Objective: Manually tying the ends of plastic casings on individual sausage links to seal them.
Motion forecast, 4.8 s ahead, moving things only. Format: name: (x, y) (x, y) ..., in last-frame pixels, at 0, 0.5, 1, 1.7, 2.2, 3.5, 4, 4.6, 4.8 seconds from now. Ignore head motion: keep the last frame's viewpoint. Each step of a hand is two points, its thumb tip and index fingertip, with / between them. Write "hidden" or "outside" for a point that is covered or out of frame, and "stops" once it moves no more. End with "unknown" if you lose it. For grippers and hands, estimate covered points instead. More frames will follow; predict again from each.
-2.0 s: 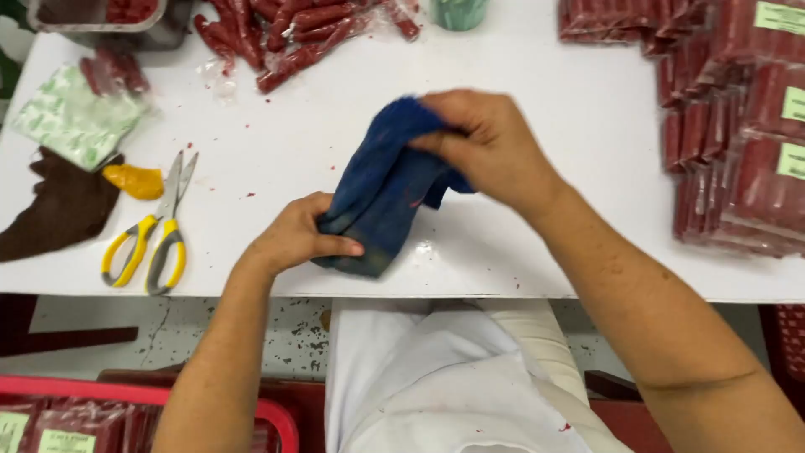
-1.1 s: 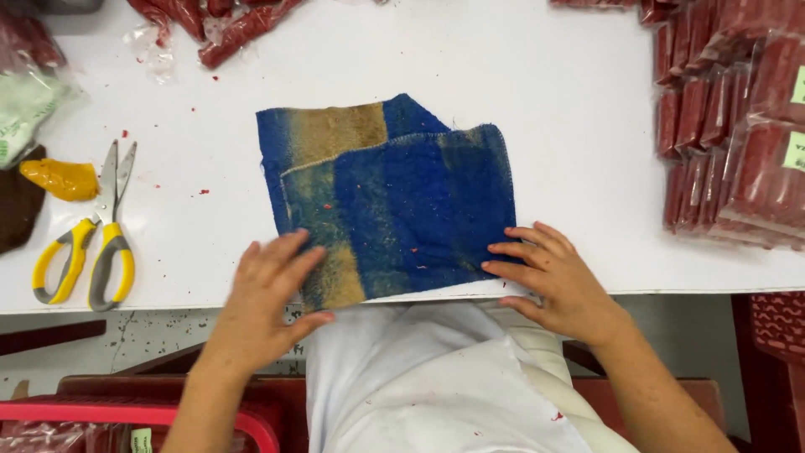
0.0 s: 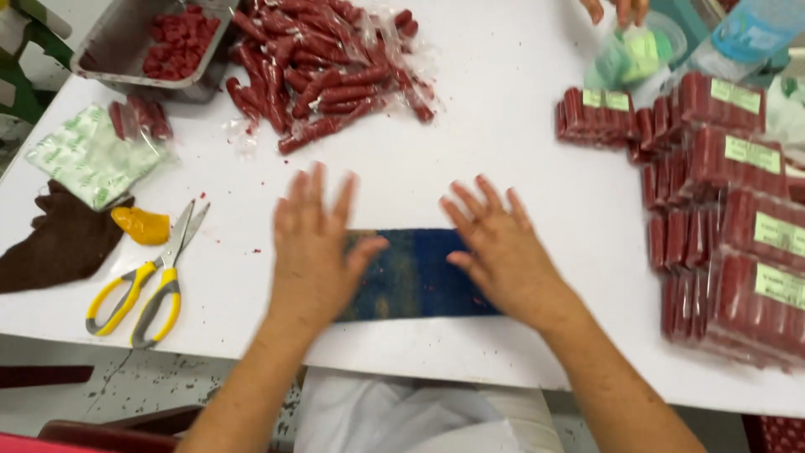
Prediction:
blue stained cloth: (409, 274) (421, 305) (415, 312) stops
metal tray of minced meat: (157, 38) (157, 38) (157, 38) (157, 38) (150, 20) (224, 113) stops
red sausage in plastic casing: hidden hidden hidden (440, 304) (448, 319) (389, 282) (375, 284) (306, 267) (219, 258)
left hand: (386, 246)/(351, 177) (419, 332)/(414, 274) (299, 103)/(276, 106) (403, 297)/(423, 279) (166, 77)/(115, 83) (395, 292)/(389, 297) (387, 297)/(381, 296) (308, 255)/(334, 253) (243, 244)/(256, 252)
right hand: (446, 257)/(441, 200) (434, 323)/(427, 272) (499, 251)/(488, 249) (520, 223)/(486, 216) (511, 257)/(480, 263) (404, 295)/(403, 256) (394, 264)/(391, 278) (352, 231)/(342, 220) outside

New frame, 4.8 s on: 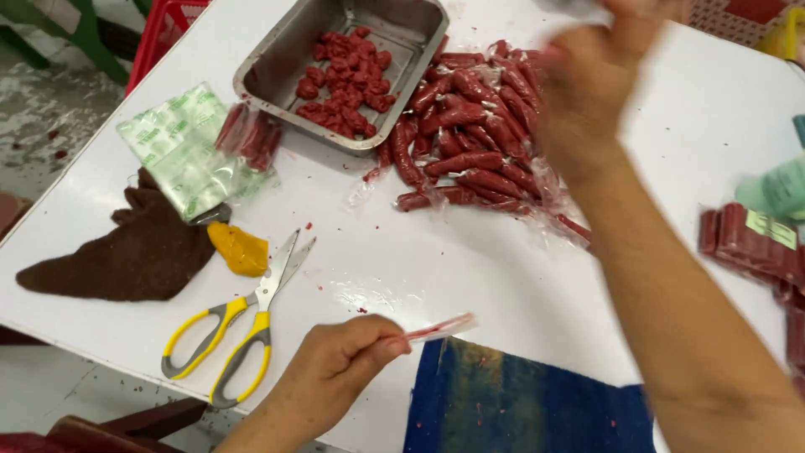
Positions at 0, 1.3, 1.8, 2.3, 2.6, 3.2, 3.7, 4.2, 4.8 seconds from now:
red sausage in plastic casing: (365, 350) outside (573, 424) (558, 426) (562, 417) (591, 224) (741, 329) stops
red sausage in plastic casing: (572, 229) (572, 229) (572, 229) (572, 229) (572, 229) (577, 232) (580, 234) (633, 405) (573, 426)
left hand: (400, 343)/(405, 349) outside outside/(590, 444) outside/(572, 441) (602, 427)/(600, 410) (650, 268)/(643, 269) (579, 249)/(588, 236) (602, 420)/(582, 367) (581, 435)/(579, 424)
right hand: (535, 49)/(523, 62) outside (591, 442)/(592, 444) (586, 450)/(577, 431) (555, 410)/(571, 384) (720, 340)/(681, 315) (717, 341)/(746, 313) (723, 359)/(691, 324) (601, 431)/(604, 431)

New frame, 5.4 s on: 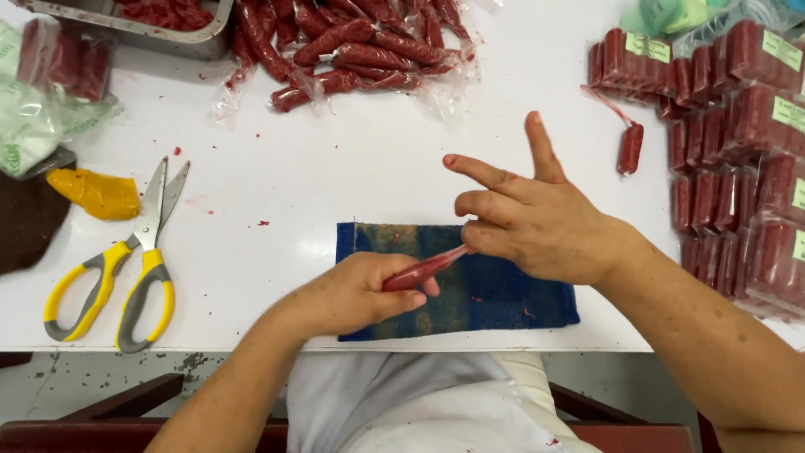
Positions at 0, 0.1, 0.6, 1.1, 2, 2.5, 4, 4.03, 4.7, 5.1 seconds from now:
red sausage in plastic casing: (413, 273) (402, 258) (156, 200) (153, 96) (462, 260) (460, 351) (499, 281) (496, 283) (487, 282) (545, 241)
left hand: (422, 301)/(434, 280) (420, 293)/(428, 216) (212, 182)/(244, 178) (174, 55)/(177, 42) (445, 338)/(447, 344) (488, 326)/(490, 343) (490, 310)/(484, 280) (486, 311)/(469, 271) (459, 218)/(472, 217) (285, 78)/(297, 65)
right hand: (471, 216)/(485, 237) (446, 218)/(449, 232) (146, 13)/(203, 42) (200, 85)/(185, 90) (436, 320)/(434, 317) (521, 333)/(523, 339) (478, 279)/(481, 264) (476, 279)/(481, 261) (486, 244)/(479, 268) (588, 197)/(609, 154)

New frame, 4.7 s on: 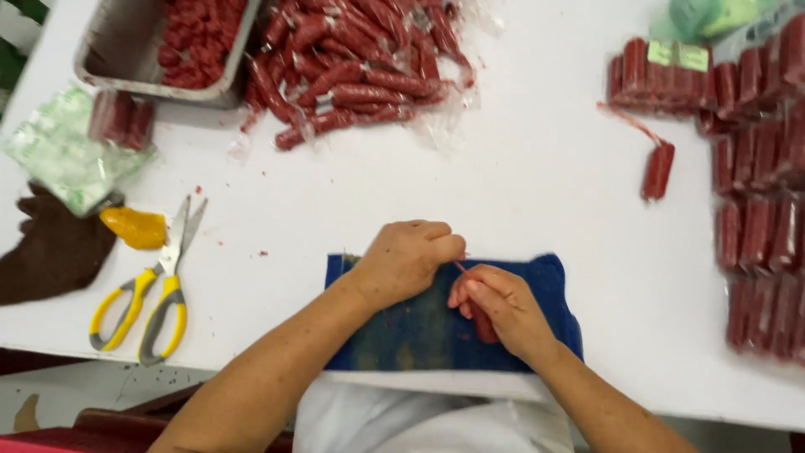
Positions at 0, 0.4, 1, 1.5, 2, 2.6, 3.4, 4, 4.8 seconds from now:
red sausage in plastic casing: (482, 317) (545, 277) (652, 210) stops
red sausage in plastic casing: hidden hidden hidden (428, 273) (425, 297) (400, 317) (260, 295) (300, 255) (430, 419)
left hand: (443, 253)/(455, 253) (291, 125)/(301, 112) (329, 128)/(338, 121) (406, 242)/(426, 207) (434, 316)/(414, 335) (393, 342)/(385, 348) (243, 270)/(265, 274) (272, 240)/(297, 261) (432, 378)/(438, 382)
right hand: (469, 281)/(464, 305) (589, 230)/(613, 184) (427, 259)/(430, 204) (474, 168)/(448, 186) (439, 311)/(426, 285) (409, 293)/(411, 304) outside (341, 247)/(343, 272) (466, 403)/(470, 409)

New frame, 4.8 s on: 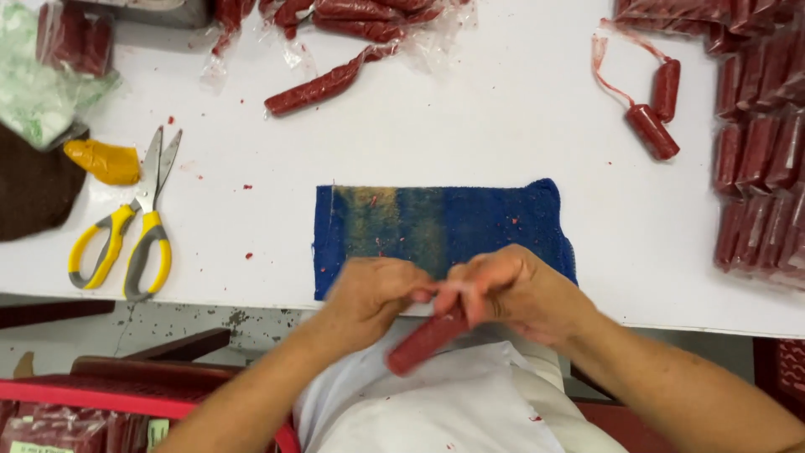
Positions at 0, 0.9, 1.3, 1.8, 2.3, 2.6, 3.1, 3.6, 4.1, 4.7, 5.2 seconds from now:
red sausage in plastic casing: (425, 341) (450, 246) (469, 227) (545, 175) (620, 126) stops
red sausage in plastic casing: (313, 89) (313, 89) (313, 89) (302, 99) (360, 144) (335, 178) (284, 225) (181, 204) (207, 157) (412, 236) (393, 185)
left hand: (426, 298)/(432, 304) (460, 261)/(441, 249) (460, 226)/(458, 198) (389, 100)/(382, 68) (355, 140)/(356, 155) (344, 186)/(343, 184) (310, 253)/(301, 224) (202, 188)/(225, 185) (206, 135)/(232, 153) (382, 302)/(391, 310) (409, 224)/(416, 228)
right hand: (460, 314)/(464, 320) (457, 253)/(440, 236) (450, 227)/(470, 198) (522, 153)/(525, 129) (372, 153)/(367, 138) (348, 175)/(352, 168) (327, 182)/(344, 191) outside (289, 157)/(290, 179) (421, 283)/(411, 298) (412, 208)/(407, 211)

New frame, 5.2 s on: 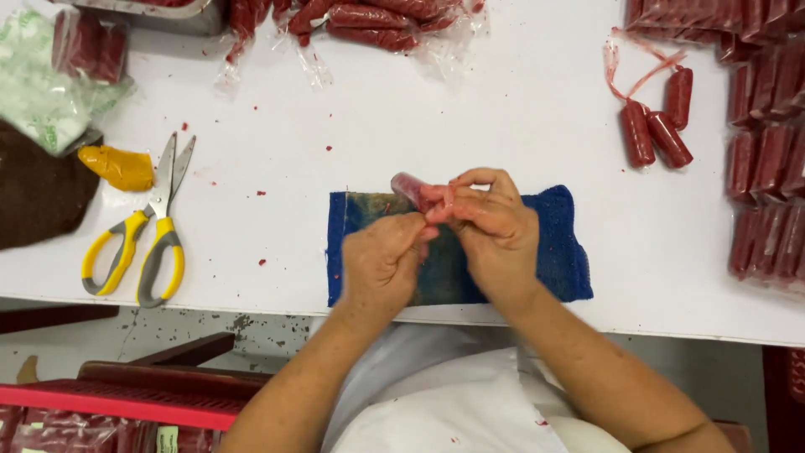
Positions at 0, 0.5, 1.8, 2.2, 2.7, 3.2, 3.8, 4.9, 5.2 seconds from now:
red sausage in plastic casing: (413, 191) (460, 221) (475, 200) (484, 205) (475, 223) (481, 243) (609, 94) stops
red sausage in plastic casing: hidden hidden hidden hidden hidden (383, 17) (364, 2) (400, 242) (368, 217)
small yellow plastic-wrapped tool: (118, 167) (118, 167) (437, 224) (335, 138) (279, 129) stops
left hand: (427, 230)/(434, 234) (297, 172)/(292, 127) (435, 234)/(468, 206) (511, 243)/(500, 176) (462, 266)/(440, 234) (495, 224)/(504, 226) (423, 39)/(435, 35) (443, 239)/(415, 259) (424, 237)/(415, 208)
right hand: (431, 214)/(425, 217) (485, 208)/(483, 209) (492, 183)/(490, 176) (487, 220)/(479, 221) (454, 224)/(450, 206) (449, 226)/(449, 209) (543, 145)/(555, 100) (459, 219)/(453, 225) (417, 202)/(410, 215)

